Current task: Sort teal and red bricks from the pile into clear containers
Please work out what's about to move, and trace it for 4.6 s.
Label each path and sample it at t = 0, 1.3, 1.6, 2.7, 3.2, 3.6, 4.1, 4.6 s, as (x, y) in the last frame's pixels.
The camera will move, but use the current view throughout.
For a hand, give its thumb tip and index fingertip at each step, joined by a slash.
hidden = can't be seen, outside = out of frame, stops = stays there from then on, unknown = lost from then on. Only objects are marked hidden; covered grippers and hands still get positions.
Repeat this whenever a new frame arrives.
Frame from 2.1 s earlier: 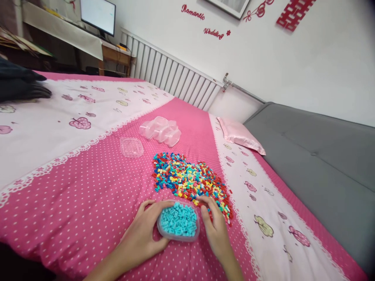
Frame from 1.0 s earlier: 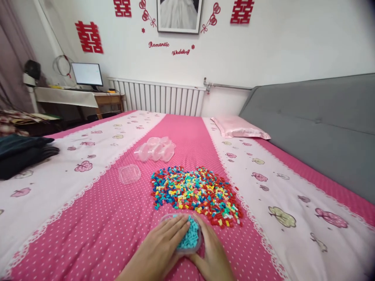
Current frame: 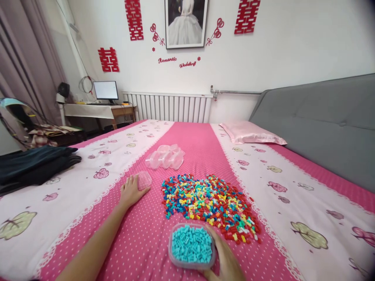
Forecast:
clear plastic lid: (141, 181) hidden (191, 238) stops
right hand: (198, 265)/(206, 228) (196, 261)/(205, 223) (195, 262)/(206, 223) (210, 253)/(206, 231) (205, 261)/(207, 230) (203, 259)/(207, 224) (203, 260)/(203, 233) (209, 253)/(201, 232)

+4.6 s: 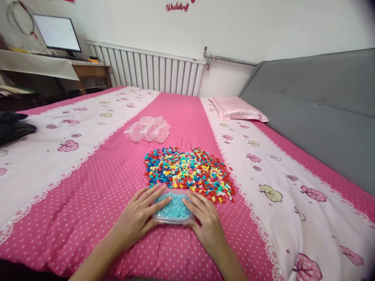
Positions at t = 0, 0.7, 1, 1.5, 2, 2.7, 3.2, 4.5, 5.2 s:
clear container of teal bricks: (173, 208) (172, 207) (175, 208) (175, 208) (178, 218) (180, 218) (181, 218) (177, 221) (183, 215)
clear plastic lid: (173, 205) (172, 204) (175, 205) (175, 205) (178, 215) (180, 215) (181, 215) (177, 218) (183, 212)
left hand: (162, 216)/(172, 198) (163, 214)/(173, 198) (163, 219)/(179, 212) (160, 222)/(176, 212) (160, 235)/(178, 227) (165, 235)/(182, 228) (174, 250)/(181, 217) (177, 217)/(174, 202) (174, 226)/(176, 206)
right hand: (187, 216)/(181, 200) (197, 214)/(182, 213) (191, 216)/(183, 217) (190, 209)/(187, 213) (195, 198)/(185, 194) (194, 197)/(187, 198) (194, 198)/(187, 199) (193, 198)/(184, 201) (197, 192)/(190, 194)

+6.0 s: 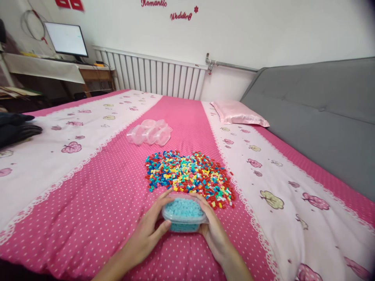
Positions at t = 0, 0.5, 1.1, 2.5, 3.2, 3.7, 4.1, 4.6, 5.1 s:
clear container of teal bricks: (184, 215) (183, 215) (182, 213) (185, 235) (184, 237) (183, 239) (181, 238) (187, 233) (194, 224)
clear plastic lid: (184, 209) (183, 209) (182, 207) (184, 234) (183, 236) (182, 238) (180, 237) (187, 231) (194, 222)
left hand: (169, 220)/(173, 200) (165, 218)/(171, 215) (158, 218)/(173, 212) (186, 255)/(193, 259) (189, 259)/(193, 262) (190, 260)/(194, 261) (189, 260)/(195, 261) (174, 246)/(190, 231) (181, 236)/(189, 217)
right hand: (200, 200)/(191, 195) (198, 200)/(190, 196) (196, 200)/(190, 193) (176, 201)/(176, 212) (177, 207)/(176, 215) (176, 208)/(173, 214) (186, 207)/(181, 200) (192, 224)/(187, 219) (202, 217)/(194, 205)

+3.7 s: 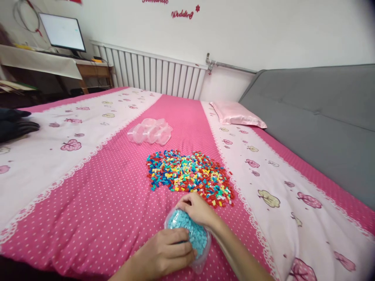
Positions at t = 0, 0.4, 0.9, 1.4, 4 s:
clear container of teal bricks: (188, 235) (188, 234) (187, 228) (193, 219) (264, 162)
clear plastic lid: (187, 234) (187, 232) (187, 226) (193, 217) (265, 159)
left hand: (194, 255)/(197, 256) (193, 254)/(198, 256) (178, 242)/(193, 228) (185, 233)/(192, 215) (151, 170)/(151, 168)
right hand: (178, 206)/(175, 212) (189, 205)/(183, 198) (195, 221)/(189, 216) (205, 214)/(196, 203) (214, 161)/(210, 161)

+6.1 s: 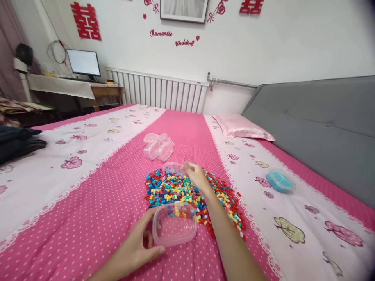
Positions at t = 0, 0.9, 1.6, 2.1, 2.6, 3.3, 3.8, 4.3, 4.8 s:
clear plastic container: (175, 225) (171, 228) (178, 228) (178, 232) (179, 229) (180, 230) (176, 230) (176, 231) (180, 229)
clear plastic lid: (175, 168) (130, 196) stops
small red brick: hidden hidden hidden hidden hidden (178, 216) (177, 221) (176, 227) (175, 232)
left hand: (163, 247)/(163, 207) (164, 253)/(166, 209) (162, 252)/(164, 211) (159, 256)/(159, 214) (163, 254)/(163, 212) (170, 260)/(169, 213) (177, 265)/(174, 227) (181, 252)/(177, 233) (182, 254)/(179, 224)
right hand: (180, 161)/(180, 169) (141, 173)/(138, 162) (215, 170)/(212, 170) (205, 202)/(204, 200) (209, 204)/(204, 202) (186, 216)/(179, 216) (178, 227)/(173, 233) (186, 228)/(181, 239) (187, 236)/(181, 245)

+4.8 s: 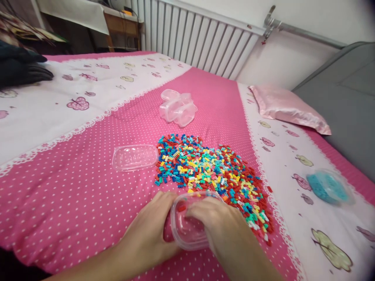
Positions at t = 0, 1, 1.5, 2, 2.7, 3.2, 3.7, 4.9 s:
clear plastic container: (197, 221) (195, 222) (195, 223) (196, 226) (195, 226) (192, 225) (193, 226) (196, 229)
small red brick: hidden hidden hidden hidden hidden (224, 176) (196, 205) (193, 212)
left hand: (188, 236)/(190, 203) (189, 238)/(190, 205) (189, 238)/(187, 210) (179, 236)/(185, 208) (177, 237)/(186, 205) (178, 236)/(184, 200) (181, 239)/(188, 203) (187, 242)/(183, 221)
right hand: (196, 216)/(187, 223) (191, 222)/(189, 223) (196, 223)/(187, 227) (240, 177)/(230, 175) (234, 191)/(228, 192) (229, 177)/(221, 176) (201, 206)/(196, 207) (208, 216)/(199, 221)

